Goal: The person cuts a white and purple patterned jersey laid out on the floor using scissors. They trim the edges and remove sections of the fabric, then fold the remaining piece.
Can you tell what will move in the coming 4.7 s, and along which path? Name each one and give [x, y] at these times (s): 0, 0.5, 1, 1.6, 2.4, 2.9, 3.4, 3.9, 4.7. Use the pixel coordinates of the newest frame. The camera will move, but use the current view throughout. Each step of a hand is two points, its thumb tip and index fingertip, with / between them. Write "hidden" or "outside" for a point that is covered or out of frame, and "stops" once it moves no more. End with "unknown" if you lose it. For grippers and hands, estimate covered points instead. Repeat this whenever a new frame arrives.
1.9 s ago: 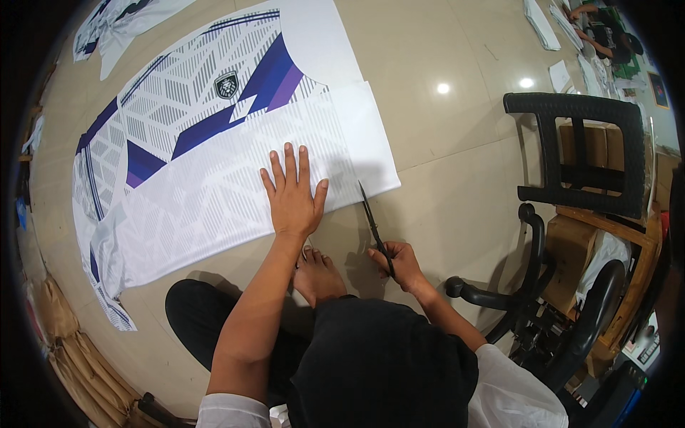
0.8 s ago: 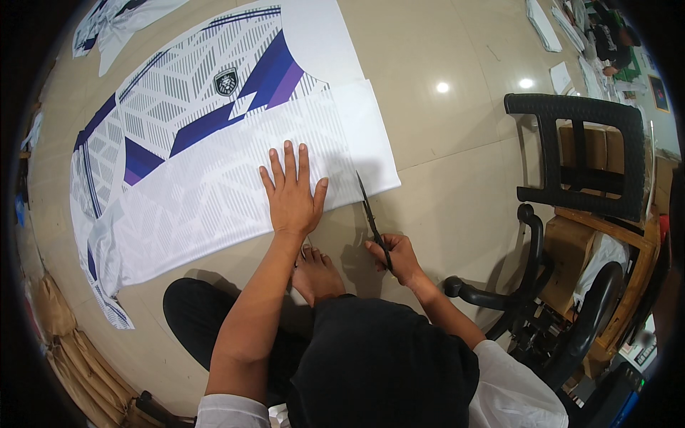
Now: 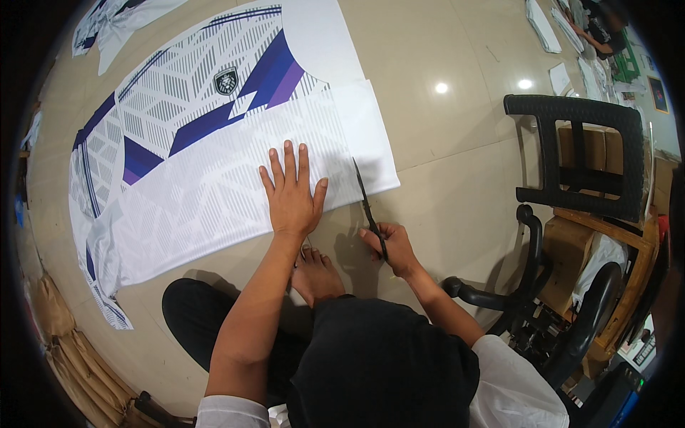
black scissors: [367, 208] [368, 209] [366, 202] [366, 203] [363, 193] [360, 180] [359, 180] [356, 170] [354, 162]
right hand: [361, 232]/[369, 244] [362, 233]/[372, 245] [359, 224]/[371, 237] [358, 226]/[371, 239] [357, 216]/[365, 229] [352, 203]/[363, 215] [352, 202]/[360, 214] [348, 189]/[357, 202] [344, 178]/[353, 192]

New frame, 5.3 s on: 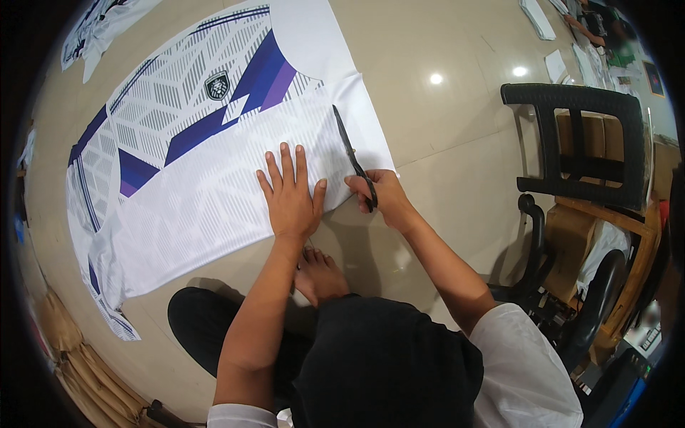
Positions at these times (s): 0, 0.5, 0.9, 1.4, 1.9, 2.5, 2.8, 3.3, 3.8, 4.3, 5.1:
black scissors: [352, 156] [351, 151] [347, 146] [347, 146] [345, 138] [342, 134] [342, 135] [343, 134] [342, 132] stops
right hand: [347, 178]/[357, 192] [345, 173]/[356, 185] [341, 169]/[349, 179] [340, 168]/[349, 180] [337, 161]/[347, 173] [335, 156]/[348, 171] [336, 157]/[347, 170] [336, 156]/[347, 169] [334, 152]/[349, 166] [334, 152]/[346, 166] [333, 150]/[345, 162]

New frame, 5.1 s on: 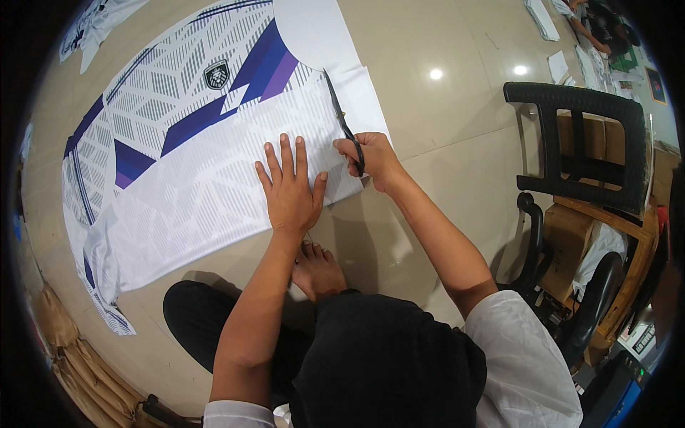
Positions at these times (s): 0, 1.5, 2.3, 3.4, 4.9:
black scissors: [342, 121] [371, 90] [366, 82] [367, 85] [358, 89]
right hand: [335, 142]/[345, 155] [386, 112]/[402, 112] [383, 103]/[397, 103] [387, 105]/[399, 106] [372, 111]/[388, 114]

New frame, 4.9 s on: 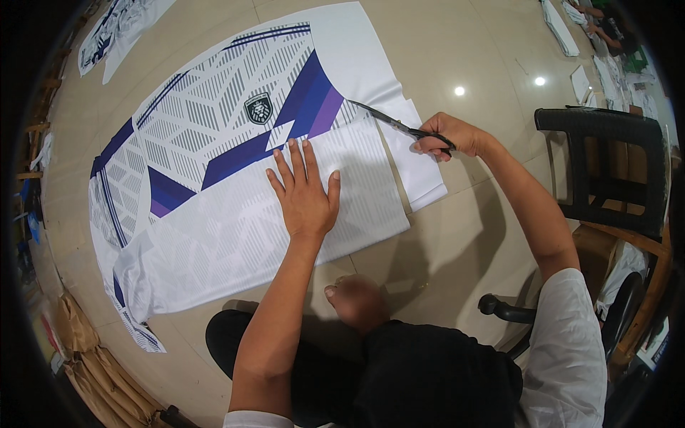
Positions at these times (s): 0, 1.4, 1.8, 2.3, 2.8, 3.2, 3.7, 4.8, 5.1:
black scissors: [401, 126] [392, 130] [391, 131] [383, 129] [382, 130] [381, 133] [373, 126] stops
right hand: [416, 149]/[431, 152] [400, 153]/[415, 158] [397, 155]/[411, 160] [387, 151]/[402, 157] [387, 155]/[400, 161] [384, 158]/[397, 165] [374, 148]/[388, 158] [373, 153]/[386, 160] [367, 151]/[384, 159]

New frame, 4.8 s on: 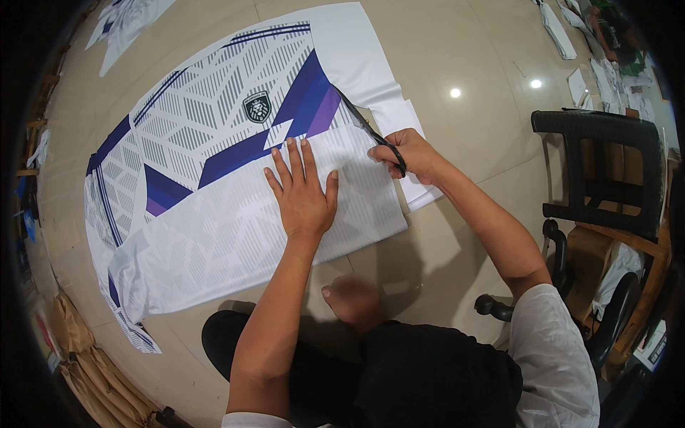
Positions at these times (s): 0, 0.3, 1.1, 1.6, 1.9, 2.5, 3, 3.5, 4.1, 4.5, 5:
black scissors: [369, 129] [366, 127] [361, 124] [358, 121] [356, 123] [350, 115] [345, 110] [342, 106] [337, 98] [335, 97] [333, 92]
right hand: [371, 153]/[384, 160] [365, 151]/[382, 159] [361, 148]/[377, 154] [355, 142]/[368, 149] [353, 144]/[366, 151] [345, 134]/[357, 142] [338, 127]/[351, 139] [334, 124]/[345, 134] [329, 116]/[338, 125] [326, 114]/[336, 125] [321, 108]/[331, 118]

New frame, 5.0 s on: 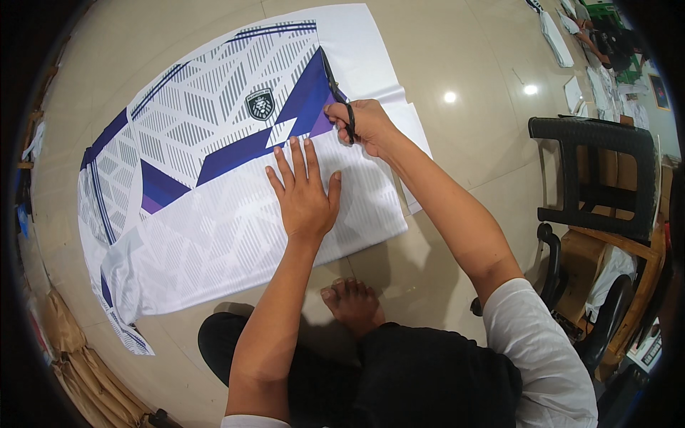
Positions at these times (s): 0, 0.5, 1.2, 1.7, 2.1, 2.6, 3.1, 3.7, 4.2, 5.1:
black scissors: [337, 92] [333, 83] [330, 76] [328, 69] [326, 66] [326, 63] [324, 59] [321, 49] [321, 37] [442, 122]
white fabric strip: [387, 93] [387, 93] [387, 93] [387, 93] [387, 93] [387, 93] [387, 93] [387, 93] [387, 93] [452, 146]
right hand: [325, 108]/[334, 119] [320, 97]/[329, 108] [315, 89]/[324, 100] [313, 81]/[322, 93] [313, 78]/[320, 90] [310, 75]/[317, 86] [310, 70]/[316, 80] [308, 59]/[315, 68] [305, 46]/[313, 54] [437, 150]/[449, 149]

